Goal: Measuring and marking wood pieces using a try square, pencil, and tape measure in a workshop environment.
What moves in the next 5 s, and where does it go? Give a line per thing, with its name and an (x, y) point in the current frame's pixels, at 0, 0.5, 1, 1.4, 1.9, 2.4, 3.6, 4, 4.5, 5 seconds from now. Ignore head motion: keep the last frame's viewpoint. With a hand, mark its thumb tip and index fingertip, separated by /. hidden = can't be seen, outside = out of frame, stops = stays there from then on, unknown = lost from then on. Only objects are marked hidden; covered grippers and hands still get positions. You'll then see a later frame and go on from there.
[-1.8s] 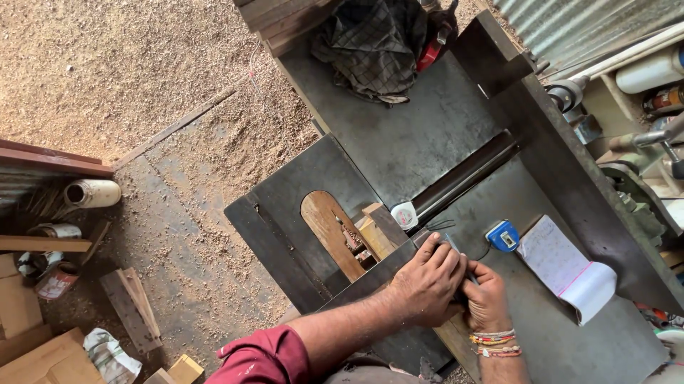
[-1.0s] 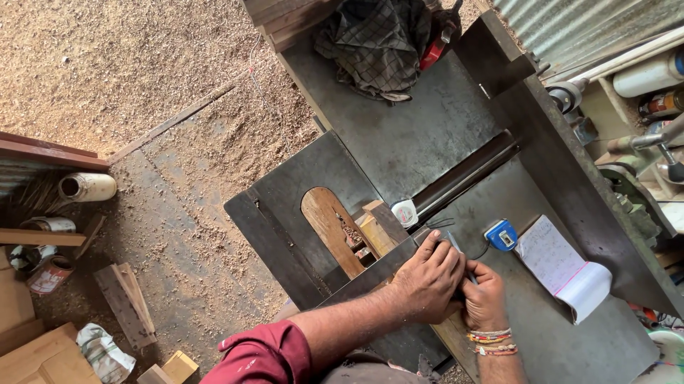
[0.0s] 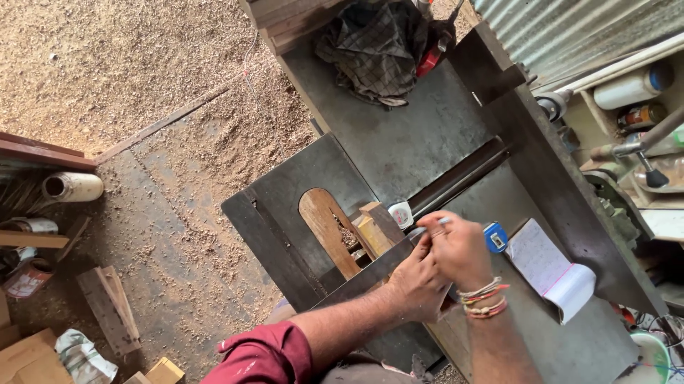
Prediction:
metal try square: (390, 260) (388, 263) (385, 260) (384, 259) (384, 258) (373, 264) (548, 358) (566, 373) (510, 330) (395, 245)
white pen: (436, 223) (479, 230) (466, 290) (465, 290) (467, 289) (390, 246) hidden outside (491, 316) hidden
left hand: (455, 304)/(456, 260) (453, 308)/(443, 264) (448, 299)/(442, 261) (447, 296)/(438, 258) (448, 296)/(439, 260) (445, 304)/(447, 266) outside/(573, 356) (481, 318)/(500, 287) outside/(569, 317) (453, 290)/(476, 264)
right hand: (422, 219)/(418, 224) (470, 227)/(463, 221) (451, 283)/(447, 274) (449, 280)/(446, 273) (450, 280)/(447, 273) (390, 240)/(384, 240) (471, 339)/(489, 337) outside (465, 347)/(478, 318) (479, 292)/(468, 276)

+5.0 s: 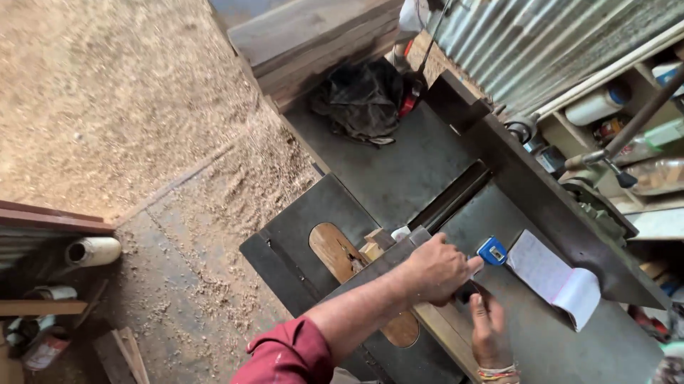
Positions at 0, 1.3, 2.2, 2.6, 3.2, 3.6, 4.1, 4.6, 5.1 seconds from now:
metal try square: (393, 258) (380, 258) (374, 257) (375, 252) (420, 255) (540, 359) outside outside outside
white pen: hidden hidden (404, 226) (404, 206) (523, 290) outside outside outside outside
brown wooden board: (444, 306) (444, 306) (444, 306) (444, 306) (444, 306) (444, 306) (460, 283) (458, 320) (437, 342)
left hand: (451, 294)/(468, 267) (441, 275)/(431, 259) (433, 282)/(436, 262) (425, 274)/(433, 257) (494, 320)/(491, 272) (527, 351)/(555, 286) (461, 284)/(462, 261) (442, 317)/(461, 307) (430, 341)/(447, 325)
right hand: (477, 295)/(466, 282) (454, 279)/(447, 284) (403, 224)/(398, 220) (400, 196)/(401, 201) (508, 293)/(512, 284) outside outside outside outside

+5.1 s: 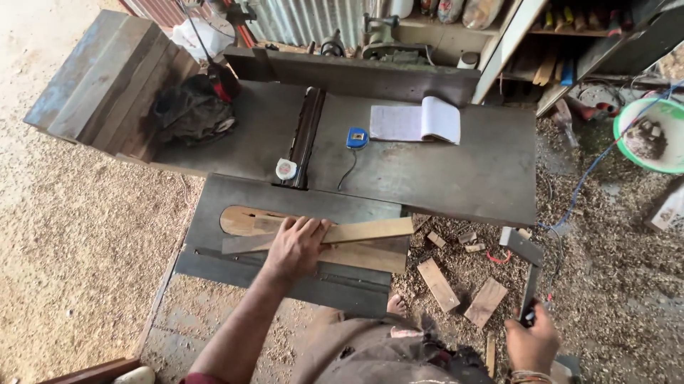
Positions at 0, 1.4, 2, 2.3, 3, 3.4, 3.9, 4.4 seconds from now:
metal try square: (532, 272) (369, 260) (365, 264) (366, 263) (338, 261) (311, 238) (291, 260) (272, 272)
white pen: (530, 315) (382, 302) (402, 282) (375, 248) (414, 290) (376, 269) (382, 252) (415, 242)
wooden board with a yellow edge: (337, 254) (337, 254) (337, 254) (337, 254) (337, 254) (316, 252) (322, 269) (353, 261)
brown wooden board: (318, 236) (337, 191) stops
left hand: (326, 242)/(328, 221) (345, 236)/(349, 215) (345, 235)/(343, 216) (345, 235)/(343, 216) (308, 240)/(296, 215) (315, 201)/(296, 197) (339, 254)/(336, 235) (322, 257)/(309, 245)
right hand: (507, 320)/(522, 304) (356, 304)/(386, 287) (402, 295)/(403, 280) (371, 260)/(375, 249) (402, 291)/(407, 279) (357, 287)/(369, 269) (361, 300)/(376, 245) (409, 297)/(406, 241)

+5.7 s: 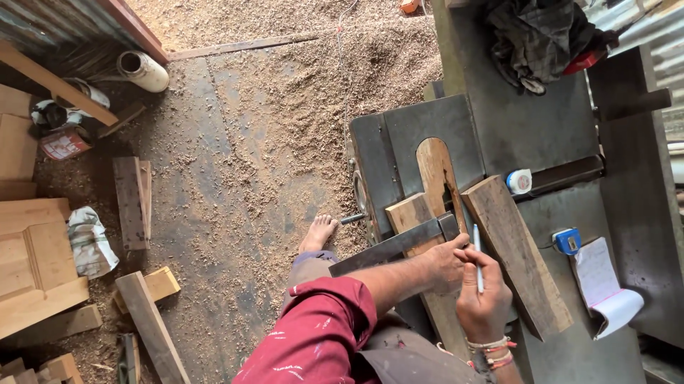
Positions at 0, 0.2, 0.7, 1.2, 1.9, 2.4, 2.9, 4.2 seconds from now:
metal try square: (408, 241) (407, 241) (406, 240) (401, 245) (447, 255) (470, 347) outside (462, 362)
white pen: (478, 258) (453, 253) (455, 218) (445, 223) (533, 307) hidden hidden outside
wooden board with a yellow edge: (438, 288) (438, 288) (438, 288) (438, 288) (438, 288) (448, 283) (456, 279) (473, 311)
left hand: (456, 283)/(458, 277) (460, 279)/(464, 270) (465, 278)/(475, 264) (464, 286)/(469, 271) (502, 314)/(525, 301) unknown
right hand: (470, 261)/(470, 250) (449, 251)/(443, 238) (455, 212)/(450, 210) (446, 221)/(439, 219) (511, 308)/(520, 298) unknown

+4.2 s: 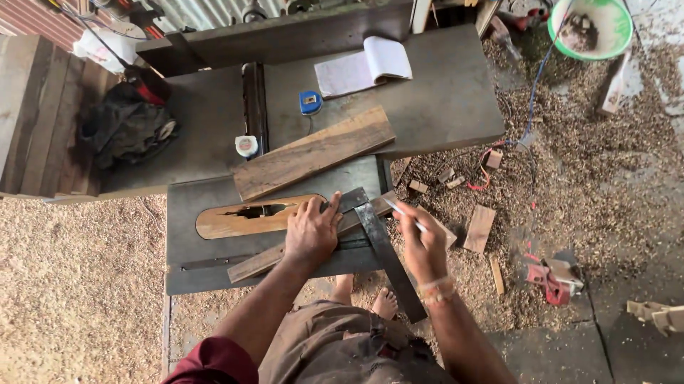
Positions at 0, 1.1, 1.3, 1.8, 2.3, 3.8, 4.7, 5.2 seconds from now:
metal try square: (376, 233) (291, 244) (269, 234) (237, 262) (227, 268) (238, 270) (190, 241) (197, 212)
white pen: (406, 217) (342, 183) (321, 212) (338, 232) (337, 227) (344, 231) (443, 191) (412, 217)
wooden board with a yellow edge: (312, 239) (312, 239) (306, 243) (326, 248) (328, 245) (332, 257) (318, 247) (319, 245)
left hand: (340, 216)/(339, 193) (310, 284)/(308, 273) (332, 264)/(330, 255) (335, 288)/(335, 282) (313, 277)/(312, 259) (339, 290)/(332, 276) (270, 242)/(259, 234) (304, 246)/(292, 214)
right hand: (408, 214)/(402, 201) (342, 219)/(326, 199) (320, 248)/(310, 214) (351, 262)/(333, 247) (346, 258)/(332, 242) (363, 255)/(344, 243) (429, 206)/(433, 188) (399, 221)/(405, 208)

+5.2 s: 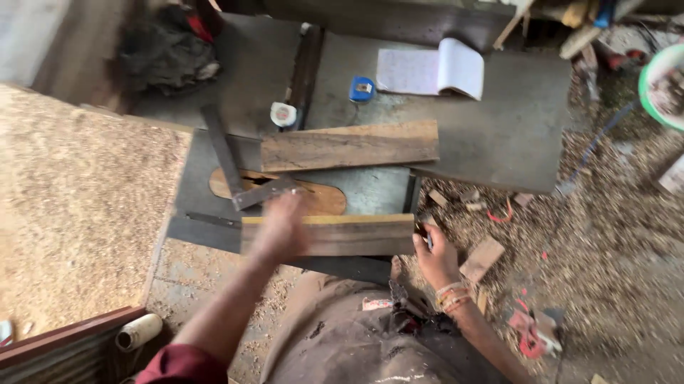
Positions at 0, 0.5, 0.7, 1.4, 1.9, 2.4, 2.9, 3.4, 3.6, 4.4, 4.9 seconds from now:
metal try square: (230, 176) (230, 176) (230, 176) (230, 176) (266, 189) (257, 148) (238, 168) (378, 175) (391, 209) (392, 225) (392, 228)
white pen: (430, 235) (468, 235) (470, 225) (386, 141) (403, 168) (449, 228) (369, 213) (422, 246) (405, 276) (446, 272) (423, 236)
wooden board with a yellow edge: (328, 236) (255, 191) (200, 171) stops
brown wooden board: (351, 146) (351, 146) (351, 146) (354, 159) (364, 191) (415, 236) (344, 220) (339, 221) stops
left hand: (313, 233)/(311, 198) (277, 212)/(243, 171) (229, 172)/(188, 161) (295, 168)/(287, 133) (280, 200)/(267, 171) (270, 159)/(260, 144) (190, 163)/(169, 137) (314, 177)/(303, 176) (346, 189)/(347, 172) (362, 199)/(354, 184) (361, 202)/(354, 186)
right hand: (415, 235)/(425, 223) (449, 234)/(457, 222) (445, 230)/(458, 218) (362, 194)/(373, 143) (380, 208)/(395, 179) (422, 253)/(444, 238) (364, 246)/(371, 222) (391, 237)/(399, 229) (387, 267)/(405, 252) (435, 276)/(436, 264) (420, 238)/(422, 221)

